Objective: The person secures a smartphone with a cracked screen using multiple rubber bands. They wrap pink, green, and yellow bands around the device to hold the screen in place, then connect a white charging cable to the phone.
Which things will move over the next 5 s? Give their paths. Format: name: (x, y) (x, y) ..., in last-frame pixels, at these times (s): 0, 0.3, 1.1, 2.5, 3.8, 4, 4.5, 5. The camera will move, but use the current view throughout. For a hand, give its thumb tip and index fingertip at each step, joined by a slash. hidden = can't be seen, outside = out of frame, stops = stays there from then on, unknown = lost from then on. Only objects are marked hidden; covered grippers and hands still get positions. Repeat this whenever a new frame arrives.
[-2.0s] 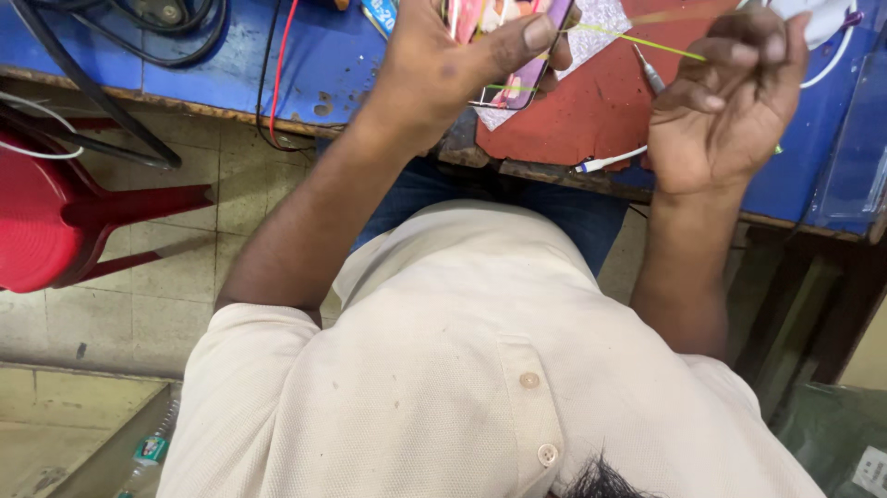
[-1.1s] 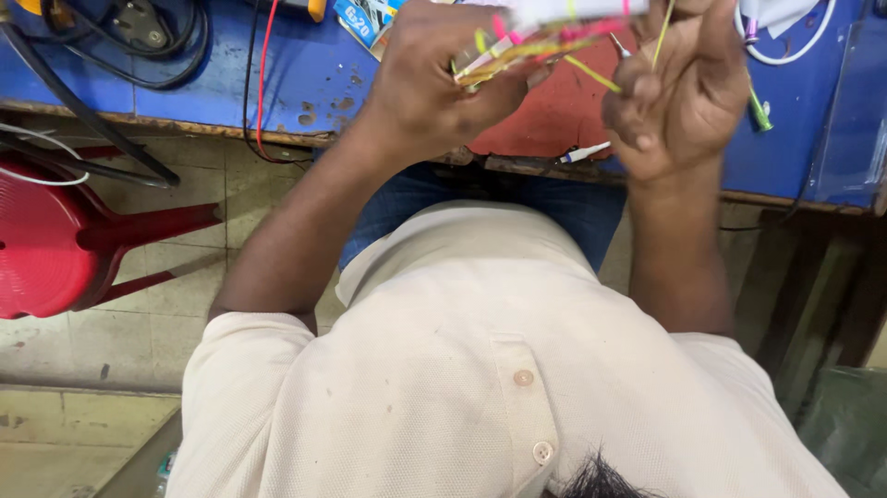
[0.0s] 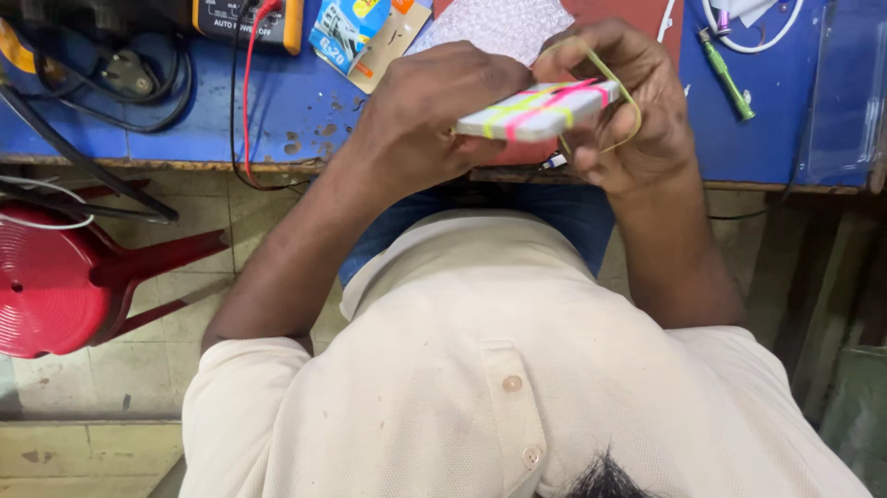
smartphone: (538, 109) (526, 71) (483, 43) (505, 15) (475, 14) (475, 36) (467, 41) (497, 31)
yellow rubber band: (618, 91) (533, 67) hidden hidden hidden hidden hidden hidden
left hand: (508, 127)/(528, 83) (469, 82)/(480, 50) (413, 4)/outside outside/(528, 8) (404, 2)/outside outside outside outside
right hand: (610, 121)/(566, 52) (498, 91)/(513, 42) (540, 77)/(540, 71) (557, 52)/(569, 39) (546, 57)/(543, 37) (542, 55)/(538, 41) (517, 88)/(535, 58) (583, 39)/outside

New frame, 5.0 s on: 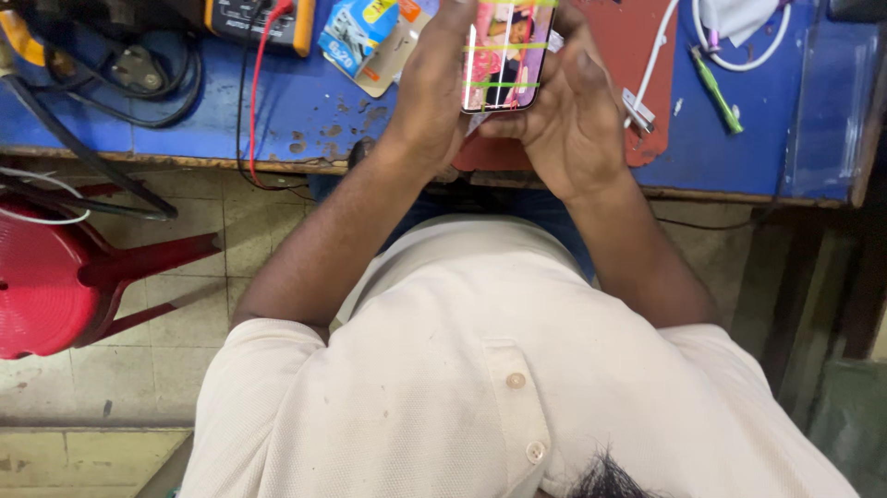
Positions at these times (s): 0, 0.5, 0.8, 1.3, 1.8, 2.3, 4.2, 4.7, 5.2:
smartphone: (507, 44) (573, 17) (574, 12) (585, 6) (592, 62) (579, 65) outside outside (543, 0)
left hand: outside/(509, 5) (521, 94)/(499, 46) (516, 90)/(491, 54) (443, 52)/(432, 11) (437, 66)/(426, 40) (432, 74)/(424, 52) outside unknown
right hand: (589, 53)/(546, 15) (641, 12)/outside (630, 16)/outside (563, 75)/outside (687, 32)/(568, 36) (670, 28)/(563, 21) outside outside outside

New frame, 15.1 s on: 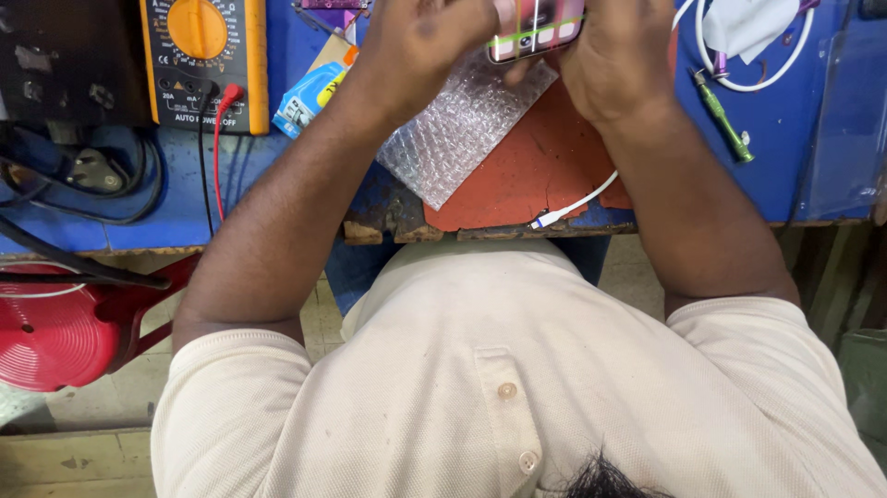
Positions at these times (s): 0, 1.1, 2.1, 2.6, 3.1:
smartphone: (538, 22) (520, 11) outside outside outside

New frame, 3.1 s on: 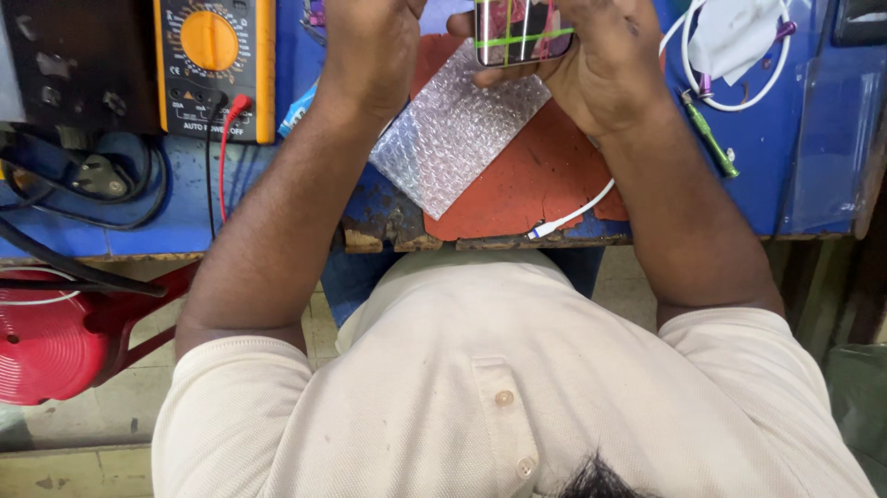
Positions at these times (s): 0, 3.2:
smartphone: (521, 25) (467, 33)
white charging cable: (599, 196) (514, 138)
left hand: outside/(411, 8) outside

